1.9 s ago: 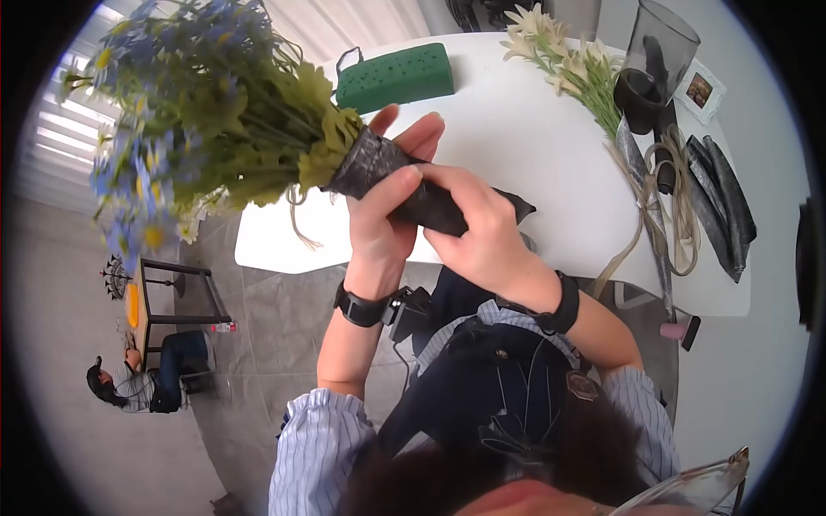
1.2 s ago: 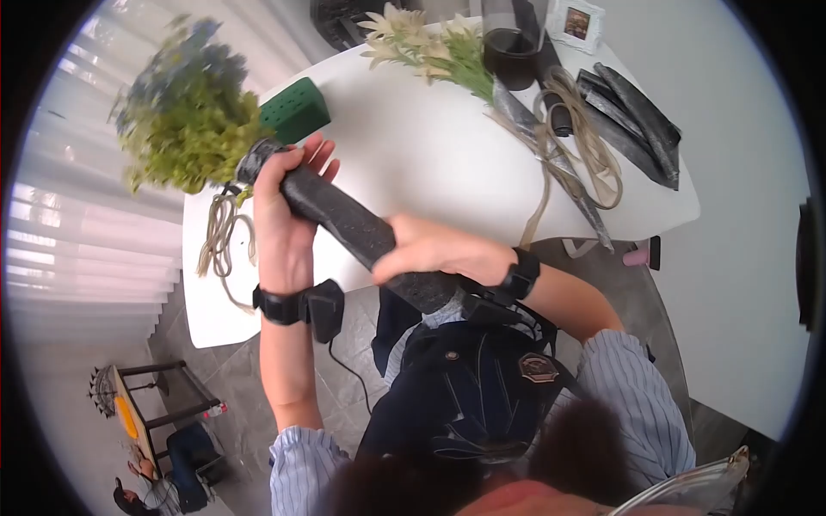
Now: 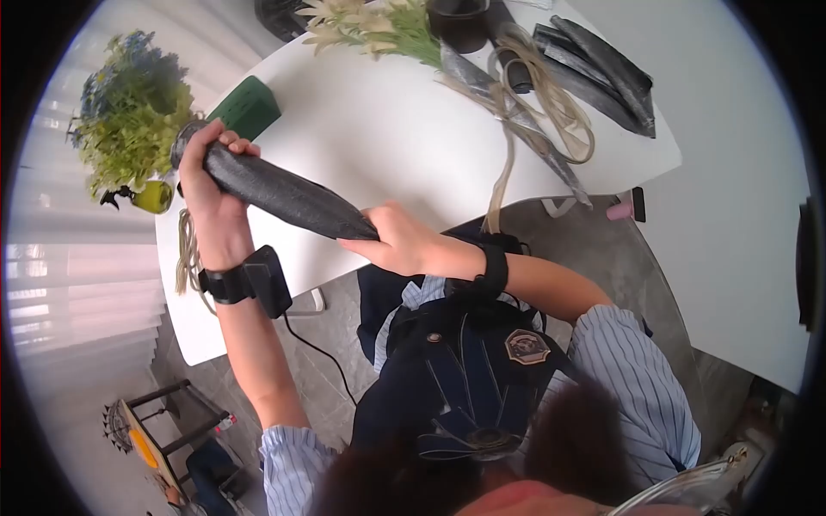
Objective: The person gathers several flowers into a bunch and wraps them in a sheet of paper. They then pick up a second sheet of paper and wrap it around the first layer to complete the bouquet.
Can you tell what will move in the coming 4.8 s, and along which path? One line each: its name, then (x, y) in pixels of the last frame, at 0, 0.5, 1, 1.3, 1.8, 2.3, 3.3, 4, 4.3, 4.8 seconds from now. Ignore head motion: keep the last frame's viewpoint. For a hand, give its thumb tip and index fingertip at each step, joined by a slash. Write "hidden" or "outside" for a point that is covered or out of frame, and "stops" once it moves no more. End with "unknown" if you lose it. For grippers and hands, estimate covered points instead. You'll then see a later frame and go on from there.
bunch of blue and white flowers with green leaves: (136, 119) (99, 160) (93, 154) (92, 169) (89, 169) (112, 83) (182, 159) (223, 184) (223, 197) (223, 201)
black wrapping paper sheet: (284, 193) (264, 201) (251, 221) (266, 226) (254, 192) (249, 159) (364, 108) (370, 131) (360, 131) (367, 144)
left hand: (216, 121)/(217, 128) (148, 136)/(151, 139) (145, 165)/(156, 142) (144, 200)/(151, 163) (220, 172)/(220, 145) (252, 160)/(255, 114) (272, 132)/(279, 128) (293, 193)/(286, 175) (313, 203)/(295, 156) (303, 194)/(298, 185)
right hand: (343, 248)/(361, 244) (687, 387)/(616, 297) (273, 186)/(275, 160) (284, 193)/(271, 193) (251, 216)/(251, 152) (250, 214)/(265, 115) (323, 148)/(308, 133) (340, 176)/(312, 157) (355, 187)/(326, 153) (434, 228)/(336, 319)

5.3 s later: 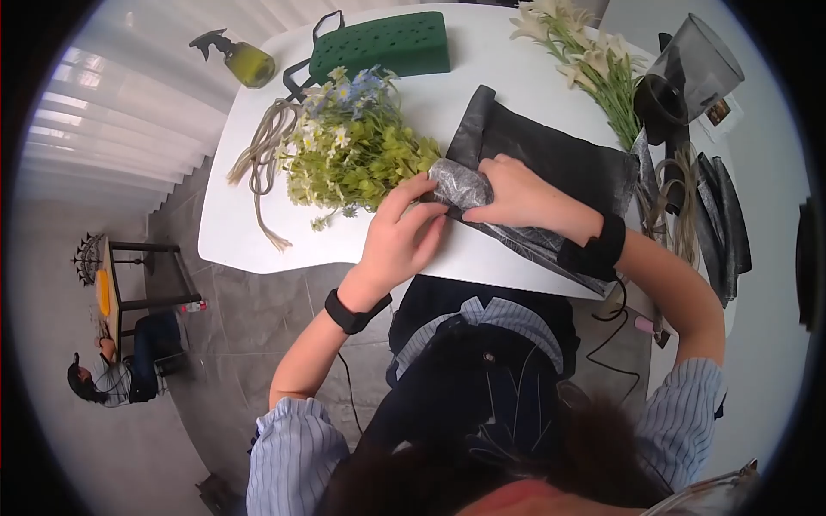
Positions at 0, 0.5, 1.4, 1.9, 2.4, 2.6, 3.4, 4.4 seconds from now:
bunch of blue and white flowers with green leaves: (355, 144) (342, 158) (349, 188) (355, 144) (358, 141) (342, 130) (330, 132) (408, 169)
black wrapping paper sheet: (542, 174) (545, 162) (541, 173) (519, 179) (536, 183) (532, 193) (511, 178) (535, 221)
left hand: (438, 221)/(441, 206) (423, 199)/(437, 162) (399, 229)/(408, 201) (395, 211)/(399, 181) (387, 222)/(399, 177) (391, 183)/(440, 135) (381, 172)/(401, 148) (403, 179)/(419, 151)
right hand: (472, 213)/(487, 175) (478, 211)/(484, 166) (472, 227)/(483, 201) (467, 216)/(480, 212) (464, 226)/(475, 216) (454, 186)/(452, 175) (430, 221)/(427, 213) (424, 330)/(417, 309)

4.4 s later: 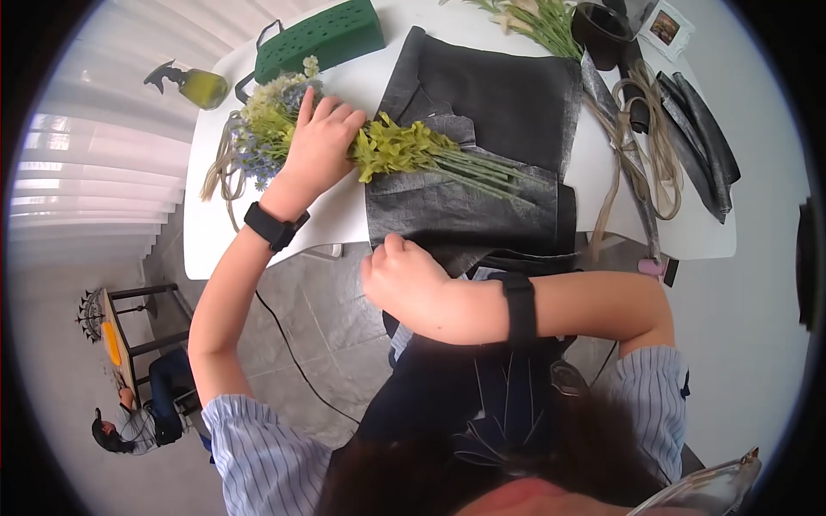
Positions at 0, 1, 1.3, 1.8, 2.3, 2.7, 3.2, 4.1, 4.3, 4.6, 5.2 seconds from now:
bunch of blue and white flowers with green leaves: (355, 139) (314, 122) (297, 44) (374, 39) (336, 24) (310, 115) (290, 119) (326, 128) (314, 125) (312, 135) (320, 136)
black wrapping paper sheet: (478, 148) (452, 193) (455, 211) (455, 211) (455, 211) (455, 211) (455, 211) (455, 211) (455, 211) (455, 211) (459, 205)
left hand: (352, 151)/(361, 120) (403, 210)/(398, 182) (397, 153)/(341, 107) (441, 79)/(419, 50) (325, 53)/(351, 12) (333, 166)/(367, 212) (378, 130)/(389, 89) (395, 139)/(415, 108) (386, 127)/(403, 93) (380, 144)/(406, 115) (386, 144)/(400, 120)
right hand: (401, 294)/(390, 274) (413, 135)/(419, 116) (403, 94)/(412, 94) (394, 122)/(386, 85) (383, 99)/(382, 87) (434, 151)/(444, 141) (426, 176)/(443, 165) (454, 184)/(472, 170) (440, 181)/(460, 169) (416, 183)/(440, 158) (423, 317)/(421, 309)

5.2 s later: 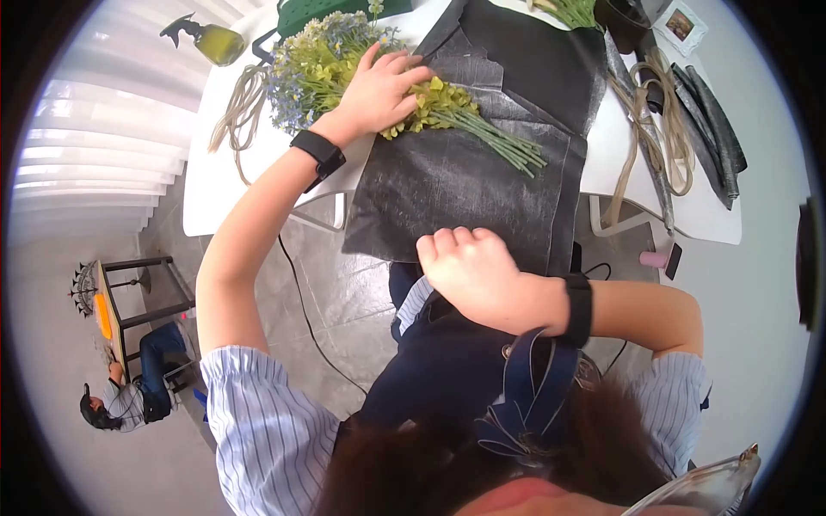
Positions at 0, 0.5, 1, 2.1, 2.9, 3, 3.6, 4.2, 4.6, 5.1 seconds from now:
bunch of blue and white flowers with green leaves: (346, 80) (325, 61) (323, 50) (330, 84) (312, 109) (314, 106) (364, 42) (286, 72) (317, 92) (314, 98)
black wrapping paper sheet: (484, 155) (495, 100) (500, 106) (476, 166) (472, 129) (475, 130) (469, 123) (460, 141) (478, 105) (471, 105)
left hand: (413, 93)/(429, 72) (391, 57)/(421, 63) (413, 120)/(423, 78) (367, 196)/(388, 176) (351, 182)/(362, 166) (348, 180)/(361, 160) (360, 182)/(366, 157) (364, 183)/(364, 152) (361, 184)/(367, 135) (333, 186)/(350, 165)
right hand: (444, 265)/(444, 255) (511, 62)/(511, 55) (484, 47)/(485, 60) (420, 134)/(426, 104) (394, 162)/(406, 132) (392, 162)/(404, 132) (452, 84)/(451, 50) (396, 113)/(400, 75) (399, 140)/(404, 108) (395, 153)/(399, 115)

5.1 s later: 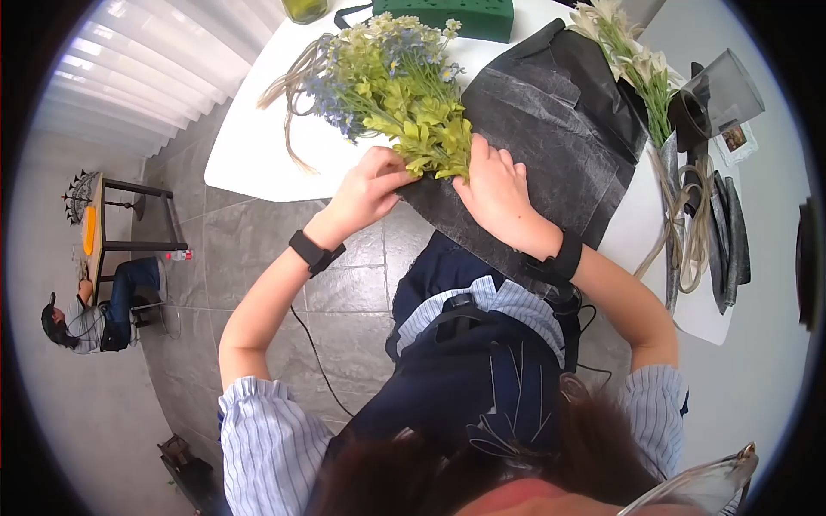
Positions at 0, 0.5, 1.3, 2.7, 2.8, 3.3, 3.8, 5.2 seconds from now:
bunch of blue and white flowers with green leaves: (400, 97) (396, 74) (405, 67) (420, 68) (419, 67) (424, 46) (432, 55) (477, 56)
black wrapping paper sheet: (542, 161) (549, 141) (556, 134) (561, 123) (563, 124) (569, 124) (564, 123) (579, 125)
left hand: (388, 191)/(414, 178) (450, 157)/(451, 143) (450, 129)/(449, 119) (469, 169)/(490, 128) (471, 165)/(492, 128) (480, 145)/(509, 108) (497, 140)/(512, 116) (531, 136)/(513, 129)
right hand: (460, 181)/(476, 146) (479, 181)/(480, 143) (507, 170)/(497, 141) (495, 170)/(511, 141) (490, 180)/(508, 151) (498, 161)/(517, 148) (496, 154)/(516, 133) (592, 242)/(604, 211)

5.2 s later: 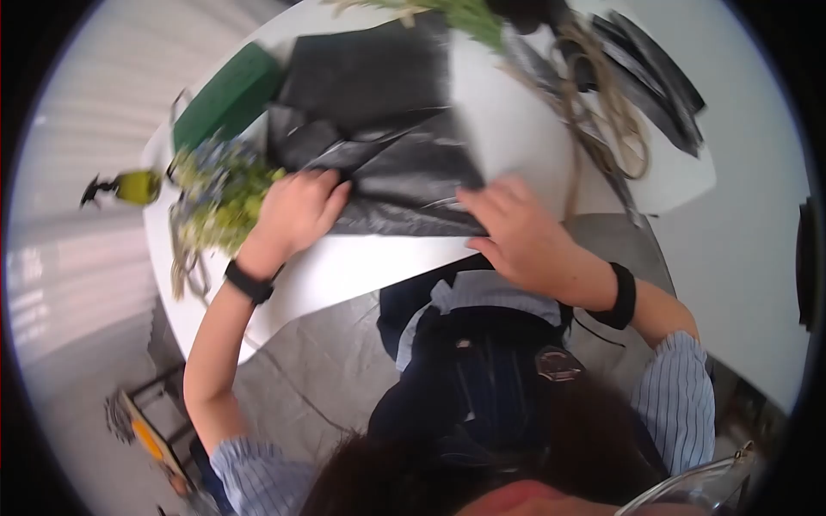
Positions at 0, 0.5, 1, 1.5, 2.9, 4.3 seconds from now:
bunch of blue and white flowers with green leaves: (230, 193) (215, 193) (220, 172) (219, 171) (250, 103) (109, 190)
black wrapping paper sheet: (374, 135) (361, 138) (355, 147) (347, 154) (349, 145) (290, 153)
left hand: (344, 188)/(328, 192) (333, 176)/(321, 170) (320, 255)/(329, 216) (320, 253)/(331, 222) (321, 201)/(293, 195) (212, 229)/(213, 177)
right hand: (472, 243)/(460, 206) (362, 232)/(361, 214) (353, 240)/(352, 220) (344, 267)/(343, 230) (369, 230)/(383, 211) (349, 230)/(279, 221)

